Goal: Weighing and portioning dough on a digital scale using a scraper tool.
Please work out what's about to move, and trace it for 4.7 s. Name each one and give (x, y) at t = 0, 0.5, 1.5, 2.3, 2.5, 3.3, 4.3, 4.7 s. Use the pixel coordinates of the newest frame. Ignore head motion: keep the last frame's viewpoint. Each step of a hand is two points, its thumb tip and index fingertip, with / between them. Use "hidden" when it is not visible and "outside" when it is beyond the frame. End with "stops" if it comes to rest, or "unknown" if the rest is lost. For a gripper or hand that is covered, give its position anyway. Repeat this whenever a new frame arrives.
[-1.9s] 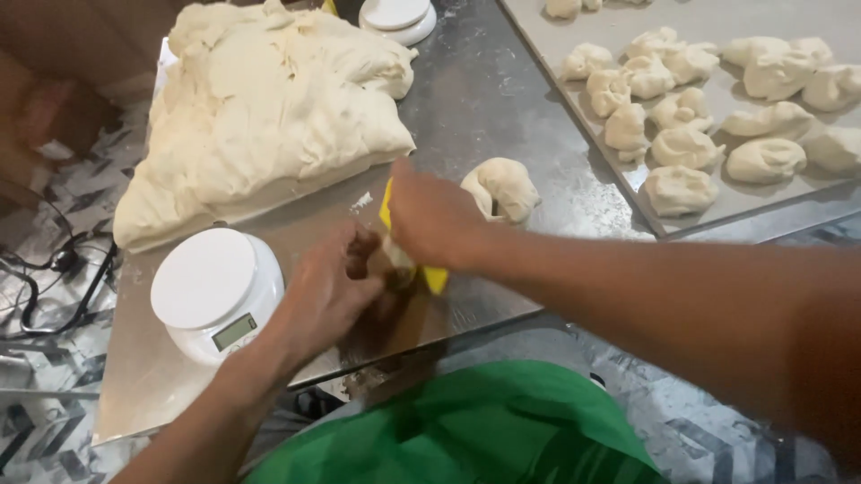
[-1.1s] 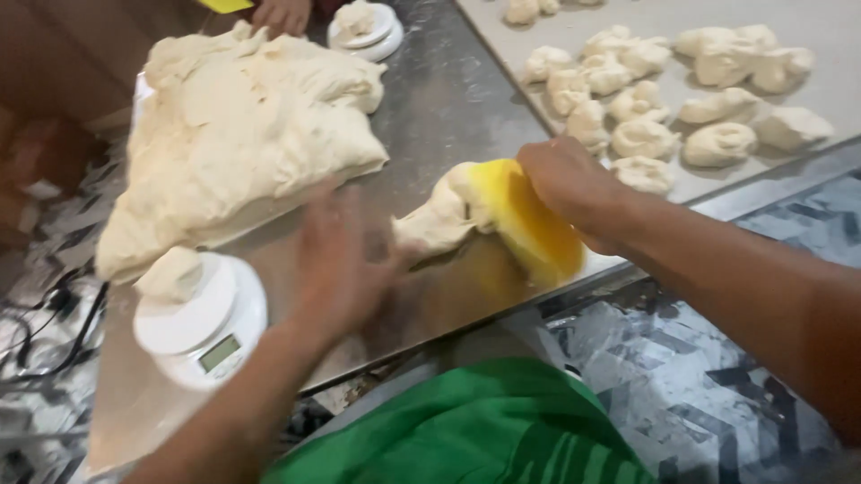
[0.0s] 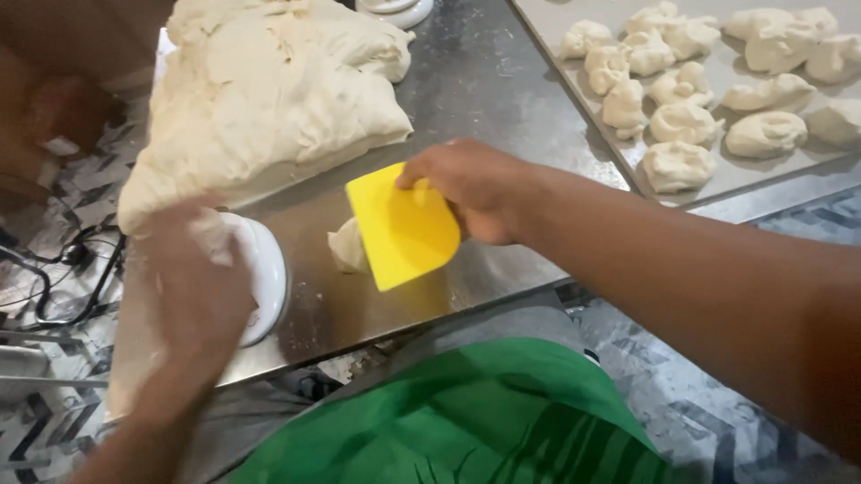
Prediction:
yellow plastic dough scraper: (402, 226) (444, 270) (500, 128) (345, 237) (366, 243) (537, 201) (403, 303) (373, 260)
long strip of dough: (352, 245) (352, 245) (430, 196) (438, 195) (438, 195) (455, 180) (462, 190) (462, 190)
small dough portion: (209, 235) (332, 226) (731, 47) stops
small dough portion: hidden hidden hidden (333, 276) (187, 244) (185, 253) stops
left hand: (234, 238)/(223, 208) (325, 223)/(308, 233) (390, 252)/(376, 202) (349, 276)/(313, 258) (257, 256)/(211, 237) (432, 192)/(407, 179) (357, 275)/(351, 251) (278, 253)/(273, 260)
right hand: (400, 175)/(399, 184) (378, 211)/(385, 257) (535, 124)/(505, 100) (337, 220)/(352, 196) (353, 224)/(369, 198) (499, 166)/(497, 184) (378, 264)/(390, 246) (354, 231)/(370, 215)

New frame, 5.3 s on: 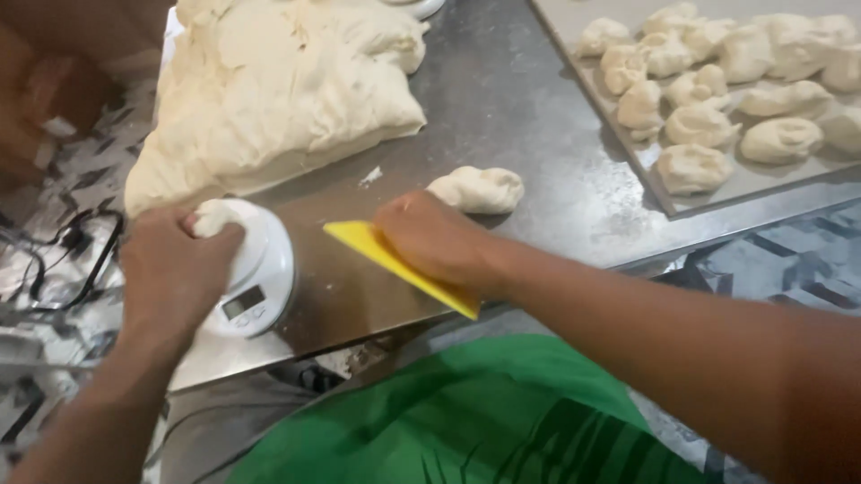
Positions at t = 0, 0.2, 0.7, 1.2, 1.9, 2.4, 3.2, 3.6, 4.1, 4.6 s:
yellow plastic dough scraper: (401, 266) (434, 260) outside outside (434, 224) (393, 224) (541, 253) (553, 233) (469, 223) (418, 307)
long strip of dough: (475, 190) (475, 190) (481, 201) (476, 200) (492, 191) (492, 191) (489, 193) (446, 195) (405, 216) (438, 203)
small dough portion: (213, 219) (379, 193) outside outside stops
small dough portion: hidden hidden hidden hidden (405, 238) (358, 250) (207, 246) stops
left hand: (239, 228)/(208, 236) (356, 203)/(366, 201) (459, 240)/(432, 194) (451, 224)/(427, 197) (420, 257)/(406, 210) (379, 254)/(337, 223) (476, 232)/(452, 175) (417, 223)/(411, 198) (382, 239)/(376, 219) (348, 262)/(357, 257)
right hand: (380, 219)/(397, 247) (379, 191)/(385, 219) outside outside (425, 194)/(443, 163) (379, 195)/(399, 181) (507, 197)/(510, 187) (496, 177)/(486, 196) (456, 183)/(458, 182) (381, 259)/(390, 208)

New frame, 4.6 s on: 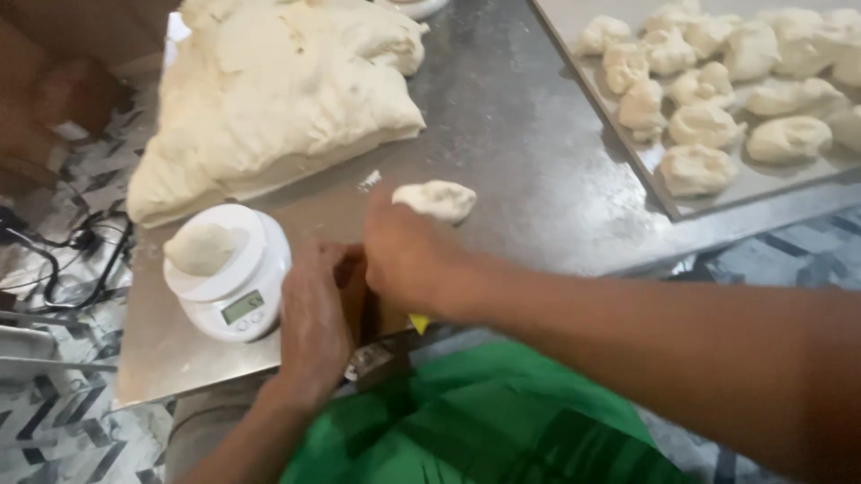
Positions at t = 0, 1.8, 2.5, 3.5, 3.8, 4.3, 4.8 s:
yellow plastic dough scraper: (414, 307) (738, 32) (420, 234) (516, 182) (497, 231) (494, 230) (507, 205)
long strip of dough: (435, 202) (437, 195) (393, 233) (417, 219) (434, 200) (406, 212) (399, 214)
left hand: (343, 262)/(353, 257) (436, 211)/(418, 182) (404, 261)/(381, 213) (361, 233)/(301, 194) (447, 219)/(423, 184) (389, 222)/(367, 181) (204, 225)/(179, 237)
right hand: (376, 259)/(386, 207) (643, 43)/(638, 33) (402, 197)/(418, 179) (499, 151)/(519, 134) (488, 194)/(516, 172) (485, 197)/(510, 180) (514, 161)/(503, 173)

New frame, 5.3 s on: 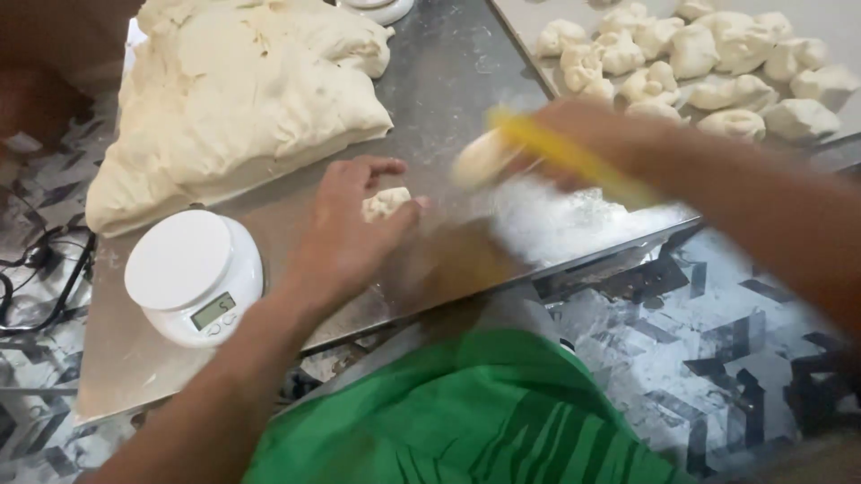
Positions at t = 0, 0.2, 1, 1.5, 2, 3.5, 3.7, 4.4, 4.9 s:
yellow plastic dough scraper: (568, 157) outside (410, 202) (367, 215) (433, 160) (416, 226) (408, 215) (362, 235) (389, 202)
long strip of dough: (386, 204) (402, 205) (368, 219) stops
small dough portion: hidden hidden hidden (333, 242) (159, 270) (183, 254) (185, 249) (319, 217) (190, 246)
left hand: (418, 208)/(399, 186) (445, 232)/(401, 167) (371, 242)/(367, 193) (328, 244)/(288, 219) (274, 235)/(199, 197) (215, 245)/(187, 224) (193, 253)/(136, 254) (332, 225)/(330, 213) (217, 245)/(160, 227)
right hand: (522, 186)/(494, 171) (676, 64)/(647, 52) (398, 168)/(416, 156) (355, 209)/(368, 189) (416, 145)/(438, 121) (401, 197)/(419, 187) (393, 189)/(412, 180) (350, 215)/(364, 189) (370, 184)/(385, 161)

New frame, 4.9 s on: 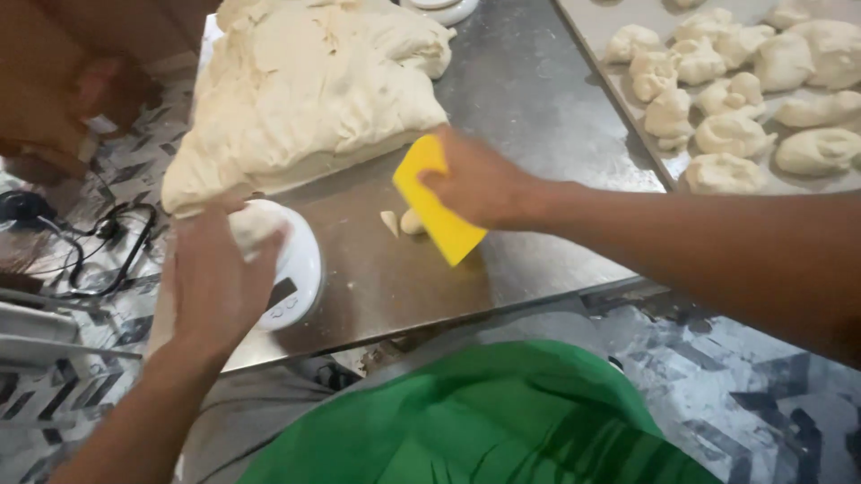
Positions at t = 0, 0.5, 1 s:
yellow plastic dough scraper: (439, 199) (433, 239) (538, 189)
long strip of dough: (412, 222) (400, 212) (436, 224)
left hand: (275, 229)/(226, 208) (409, 209)/(392, 205) (442, 221)/(429, 198)
right hand: (422, 180)/(438, 158) (421, 209)/(437, 194) (535, 160)/(560, 151)

